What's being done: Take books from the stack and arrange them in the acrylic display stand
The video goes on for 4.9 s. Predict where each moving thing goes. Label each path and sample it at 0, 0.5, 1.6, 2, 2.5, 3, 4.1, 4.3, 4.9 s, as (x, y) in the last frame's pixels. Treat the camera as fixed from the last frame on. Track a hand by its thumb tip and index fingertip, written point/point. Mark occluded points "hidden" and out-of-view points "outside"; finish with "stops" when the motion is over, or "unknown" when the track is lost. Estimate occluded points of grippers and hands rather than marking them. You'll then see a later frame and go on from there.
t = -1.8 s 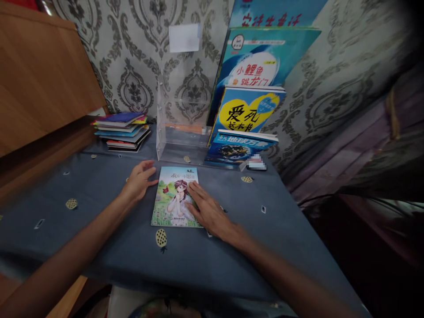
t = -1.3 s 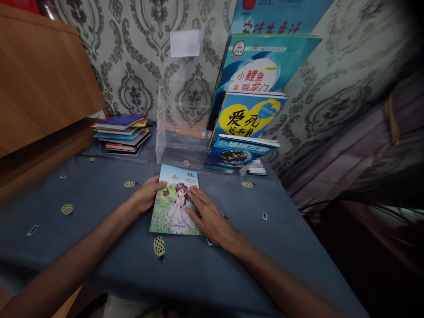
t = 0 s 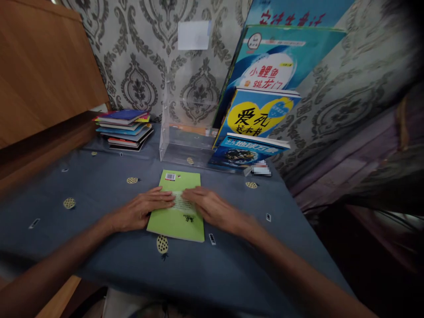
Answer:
paperback with illustrated girl cover and green back: (178, 204) (178, 204) (178, 204) (178, 204) (178, 204) (178, 204) (177, 206) (177, 217) (177, 233)
left hand: (163, 217)/(179, 206) (163, 217)/(178, 205) (162, 220)/(176, 207) (150, 220)/(170, 203) (170, 210)/(180, 187) (163, 266)/(181, 230) (163, 257)/(178, 224) (159, 286)/(176, 242) (145, 270)/(171, 253)
right hand: (190, 203)/(175, 201) (172, 183)/(170, 172) (193, 264)/(176, 235) (192, 263)/(176, 236) (192, 264)/(178, 236) (192, 265)/(178, 234) (187, 268)/(176, 233) (189, 304)/(176, 251) (202, 292)/(180, 264)

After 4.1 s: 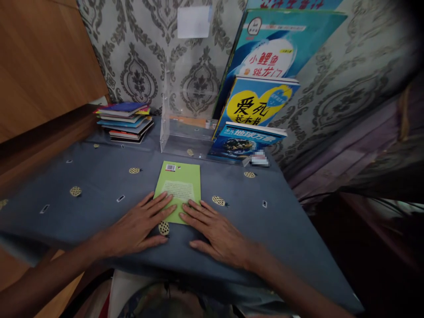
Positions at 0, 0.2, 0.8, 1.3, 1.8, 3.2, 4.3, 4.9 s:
paperback with illustrated girl cover and green back: (178, 192) (178, 201) (178, 216) (179, 243) (190, 172) (191, 173) (188, 183) (188, 186)
left hand: (165, 237)/(179, 208) (162, 261)/(177, 223) (149, 250)/(172, 234) (141, 273)/(168, 262) (163, 163)/(172, 169) (172, 157)/(180, 159) (183, 176)/(180, 162) (206, 186)/(200, 182)
right hand: (187, 246)/(177, 217) (189, 275)/(177, 232) (201, 267)/(180, 243) (204, 287)/(183, 268) (206, 183)/(199, 180) (211, 169)/(205, 180) (206, 174)/(195, 176) (201, 182)/(195, 178)

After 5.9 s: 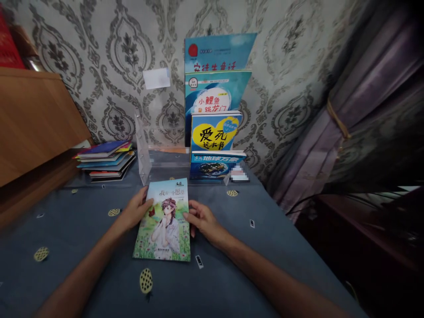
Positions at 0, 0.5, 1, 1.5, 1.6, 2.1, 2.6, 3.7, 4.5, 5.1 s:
paperback with illustrated girl cover and green back: (164, 220) (169, 200) (162, 204) (221, 160) (224, 157) (214, 159) (210, 163) (213, 161) stops
left hand: (158, 198)/(156, 189) (153, 202)/(157, 181) (150, 209)/(152, 203) (189, 164)/(188, 165) (192, 158)/(193, 157) (192, 164)/(193, 159) (190, 165)/(187, 164) (189, 166)/(190, 166) stops
right hand: (180, 214)/(179, 210) (191, 206)/(182, 199) (193, 212)/(191, 216) (236, 165)/(231, 159) (239, 159)/(234, 156) (231, 162)/(230, 160) (229, 165)/(225, 158) (231, 165)/(227, 161) (230, 167)/(226, 161) (230, 168)/(226, 162)

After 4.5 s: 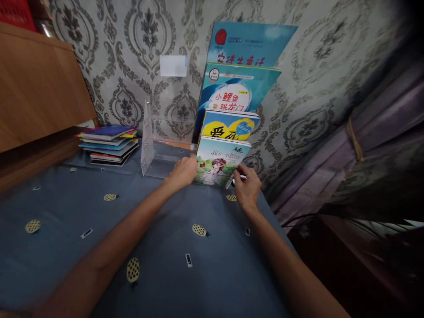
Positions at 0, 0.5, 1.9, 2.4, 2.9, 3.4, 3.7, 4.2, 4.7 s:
thin blue booklet with circle of white text: (109, 131) (109, 131) (109, 131) (110, 129) (113, 129) (112, 145) (107, 175) (132, 218) (156, 228)
left hand: (196, 164)/(195, 164) (195, 164)/(194, 165) (163, 146)/(164, 149) (111, 142)/(109, 132) (115, 140)/(112, 139) (115, 165)/(121, 165) (113, 191)/(122, 190) (132, 249)/(150, 235) (175, 272)/(178, 252)
right hand: (235, 171)/(232, 164) (235, 172)/(232, 165) (218, 188)/(221, 192) (202, 194)/(203, 203) (202, 193)/(203, 202) (202, 194)/(203, 202) (202, 195)/(202, 202) (201, 196)/(201, 203) (183, 215)/(177, 210)

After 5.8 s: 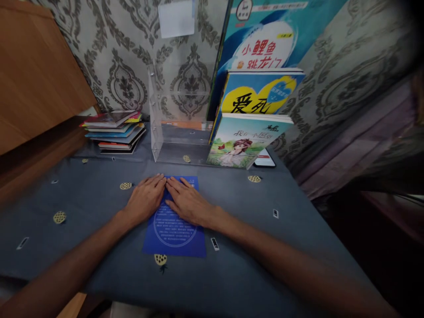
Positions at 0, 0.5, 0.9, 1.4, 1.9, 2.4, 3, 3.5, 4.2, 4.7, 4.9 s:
left hand: (161, 187)/(167, 180) (162, 187)/(168, 180) (160, 189)/(167, 181) (152, 203)/(162, 196) (138, 249)/(156, 237) (150, 237)/(160, 227) (165, 189)/(171, 184) (164, 189)/(171, 183) (164, 189)/(172, 184) (168, 202)/(178, 188) (173, 212)/(183, 191)
right hand: (165, 202)/(164, 184) (189, 199)/(188, 182) (190, 200)/(187, 183) (189, 200)/(188, 183) (189, 199)/(188, 183) (189, 199)/(188, 182) (185, 204)/(181, 191) (178, 196)/(171, 186) (194, 210)/(185, 197) (193, 208)/(187, 189) (193, 208)/(188, 189)

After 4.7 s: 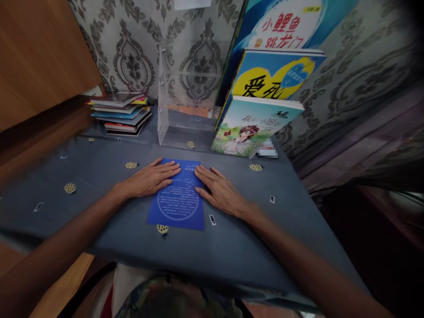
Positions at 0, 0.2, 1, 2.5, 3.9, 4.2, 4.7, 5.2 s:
left hand: (172, 181)/(182, 170) (176, 190)/(187, 172) (194, 227)/(212, 202) (194, 217)/(206, 194) (173, 175)/(175, 161) (169, 173)/(174, 162) (172, 172)/(174, 163) (179, 169)/(171, 163)
right hand: (195, 188)/(190, 172) (195, 188)/(191, 172) (198, 183)/(193, 168) (200, 182)/(194, 166) (179, 193)/(186, 169) (152, 230)/(158, 193) (161, 267)/(146, 236) (168, 262)/(150, 243)

